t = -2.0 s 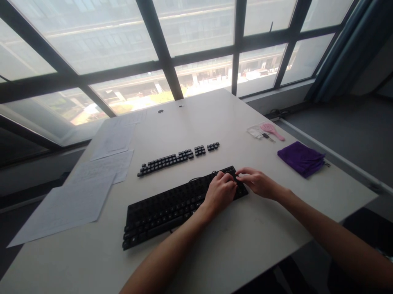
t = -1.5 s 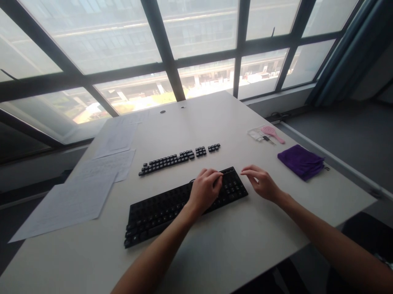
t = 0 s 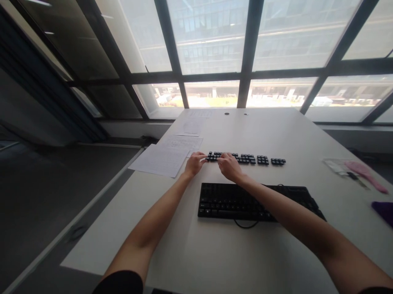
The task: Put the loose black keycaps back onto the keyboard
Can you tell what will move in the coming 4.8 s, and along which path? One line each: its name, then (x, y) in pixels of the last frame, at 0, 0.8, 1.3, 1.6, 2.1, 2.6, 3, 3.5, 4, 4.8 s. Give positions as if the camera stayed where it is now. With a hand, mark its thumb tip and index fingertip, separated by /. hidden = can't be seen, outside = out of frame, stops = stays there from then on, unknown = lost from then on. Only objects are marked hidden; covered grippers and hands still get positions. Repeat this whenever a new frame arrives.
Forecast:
black keycap: (206, 158) (201, 167) (204, 194) (204, 194) (205, 194) (205, 194) hidden hidden hidden hidden
black keycap: hidden (209, 167) (209, 194) (209, 195) (209, 194) (208, 194) (209, 194) (209, 194) (209, 195) hidden
left hand: (206, 160)/(208, 157) (203, 169)/(204, 168) (204, 195)/(206, 195) (204, 195)/(207, 195) (202, 196)/(208, 196) (203, 199)/(209, 197) (204, 199)/(209, 196) (203, 199)/(209, 196) (204, 200)/(209, 197) (200, 194)/(205, 190)
right hand: (220, 163)/(218, 164) (210, 167)/(209, 169) (211, 194)/(208, 196) (210, 195)/(208, 198) (210, 195)/(210, 201) (209, 195)/(210, 202) (211, 193)/(210, 198) (211, 194)/(210, 198) (210, 198)/(210, 204) (215, 192)/(209, 192)

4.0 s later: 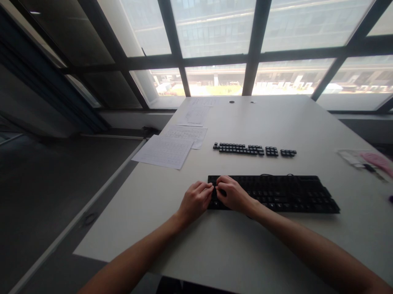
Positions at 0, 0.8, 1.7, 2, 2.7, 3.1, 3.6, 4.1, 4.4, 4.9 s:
black keycap: hidden hidden hidden (220, 151) (222, 184) (221, 185) (222, 186) (222, 187) (222, 187) hidden
black keycap: hidden hidden hidden (223, 152) (225, 184) (225, 185) (225, 187) (225, 187) (225, 187) hidden
left hand: (211, 192)/(216, 189) (207, 186)/(212, 182) (217, 151)/(220, 149) (220, 152)/(222, 152) (221, 185)/(223, 184) (220, 186)/(223, 187) (220, 187)/(224, 188) (220, 191)/(225, 190) (220, 190)/(223, 192) (225, 153)/(226, 151)
right hand: (217, 190)/(218, 196) (222, 184)/(217, 185) (228, 151)/(225, 152) (225, 152)/(224, 155) (227, 184)/(225, 185) (226, 186)/(223, 189) (225, 187)/(224, 193) (225, 189)/(225, 194) (225, 189)/(224, 194) (235, 154)/(232, 154)

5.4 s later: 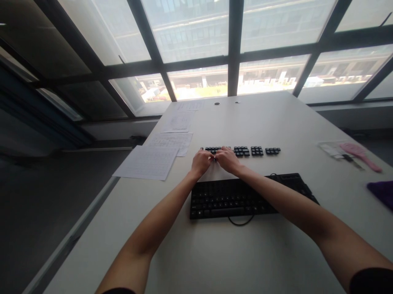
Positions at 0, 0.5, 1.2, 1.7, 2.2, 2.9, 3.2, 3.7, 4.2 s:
black keycap: (212, 158) (216, 192) (217, 194) (217, 195) hidden hidden hidden hidden hidden
black keycap: (216, 158) (220, 189) (220, 194) (220, 194) hidden hidden hidden hidden hidden
black keycap: hidden hidden hidden hidden hidden (219, 158) (221, 170) (227, 193) (227, 193)
black keycap: hidden hidden hidden hidden hidden (222, 158) (225, 171) (231, 193) (230, 193)
left hand: (213, 158)/(215, 159) (215, 193)/(218, 192) (216, 196)/(220, 196) (216, 198)/(220, 197) (213, 174)/(216, 170) (220, 158)/(222, 159) (221, 170)/(223, 170) (226, 193)/(229, 194) (227, 195)/(230, 196)
right hand: (216, 158)/(216, 161) (222, 189)/(220, 190) (222, 196)/(221, 201) (222, 197)/(221, 201) (227, 173)/(222, 172) (223, 158)/(222, 162) (226, 171)/(226, 173) (231, 193)/(230, 196) (232, 195)/(232, 200)

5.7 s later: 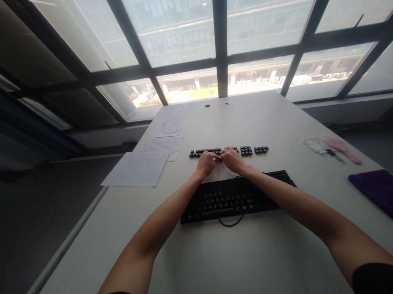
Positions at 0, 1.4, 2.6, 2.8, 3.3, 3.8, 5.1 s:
black keycap: (219, 158) (227, 193) hidden hidden hidden hidden hidden
black keycap: (222, 158) (230, 192) hidden hidden hidden hidden hidden
black keycap: hidden hidden (224, 157) (225, 160) (237, 189) (237, 191) hidden
black keycap: hidden hidden (228, 156) (228, 159) (241, 189) (240, 190) hidden
left hand: (218, 160)/(221, 159) (226, 195)/(229, 198) (225, 158)/(227, 158) (225, 160)/(227, 160) (236, 191)/(239, 190) (236, 192)/(239, 194) (232, 156)/(234, 158)
right hand: (221, 158)/(221, 162) (233, 196)/(231, 200) (229, 157)/(228, 160) (228, 160)/(228, 163) (242, 189)/(241, 191) (242, 191)/(241, 197) (238, 156)/(236, 160)

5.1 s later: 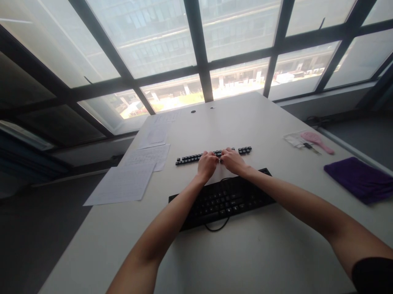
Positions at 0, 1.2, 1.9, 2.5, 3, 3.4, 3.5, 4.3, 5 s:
black keycap: (218, 159) (231, 192) (231, 192) (231, 193) hidden hidden hidden hidden hidden
black keycap: (221, 159) (235, 190) (234, 190) (235, 191) hidden hidden hidden hidden hidden
black keycap: hidden hidden hidden hidden hidden hidden hidden (230, 163) (239, 191)
black keycap: hidden hidden hidden hidden hidden hidden hidden (235, 163) (242, 190)
left hand: (217, 160)/(220, 162) (232, 193)/(234, 192) (231, 193)/(234, 193) (232, 195)/(235, 196) (230, 199)/(231, 196) (222, 172)/(224, 168) (223, 162)/(225, 159) (231, 164)/(232, 164) (239, 192)/(242, 192)
right hand: (223, 160)/(222, 163) (237, 190)/(234, 195) (238, 190)/(236, 196) (239, 193)/(237, 197) (236, 198)/(233, 198) (238, 166)/(233, 165) (237, 159)/(234, 159) (236, 163)/(234, 165) (245, 190)/(242, 193)

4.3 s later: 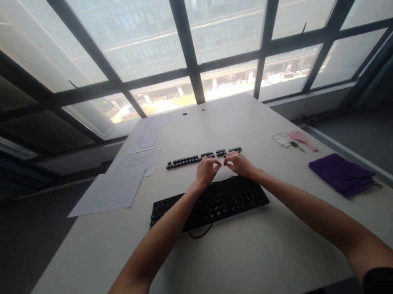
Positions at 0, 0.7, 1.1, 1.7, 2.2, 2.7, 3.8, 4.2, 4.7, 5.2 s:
black keycap: (220, 165) (228, 192) (228, 192) (229, 192) (229, 193) hidden hidden hidden hidden hidden
black keycap: (225, 164) (231, 191) (231, 191) (232, 192) (233, 192) hidden hidden hidden hidden hidden
black keycap: hidden hidden hidden hidden hidden (225, 158) (237, 187) (237, 189) stops
black keycap: hidden hidden hidden hidden hidden (233, 154) (244, 182) (242, 185) stops
left hand: (221, 165)/(222, 166) (228, 193)/(231, 194) (228, 193)/(231, 194) (230, 195)/(231, 196) (228, 195)/(230, 196) (225, 157)/(227, 156) (236, 187)/(240, 186) (236, 189)/(240, 190) (238, 191)/(241, 192) (238, 192)/(240, 193)
right hand: (226, 164)/(225, 166) (234, 191)/(231, 194) (234, 192)/(232, 195) (235, 193)/(235, 199) (235, 193)/(233, 197) (234, 154)/(231, 155) (246, 182)/(243, 184) (244, 187)/(242, 190) (245, 187)/(243, 192) (249, 187)/(246, 194)

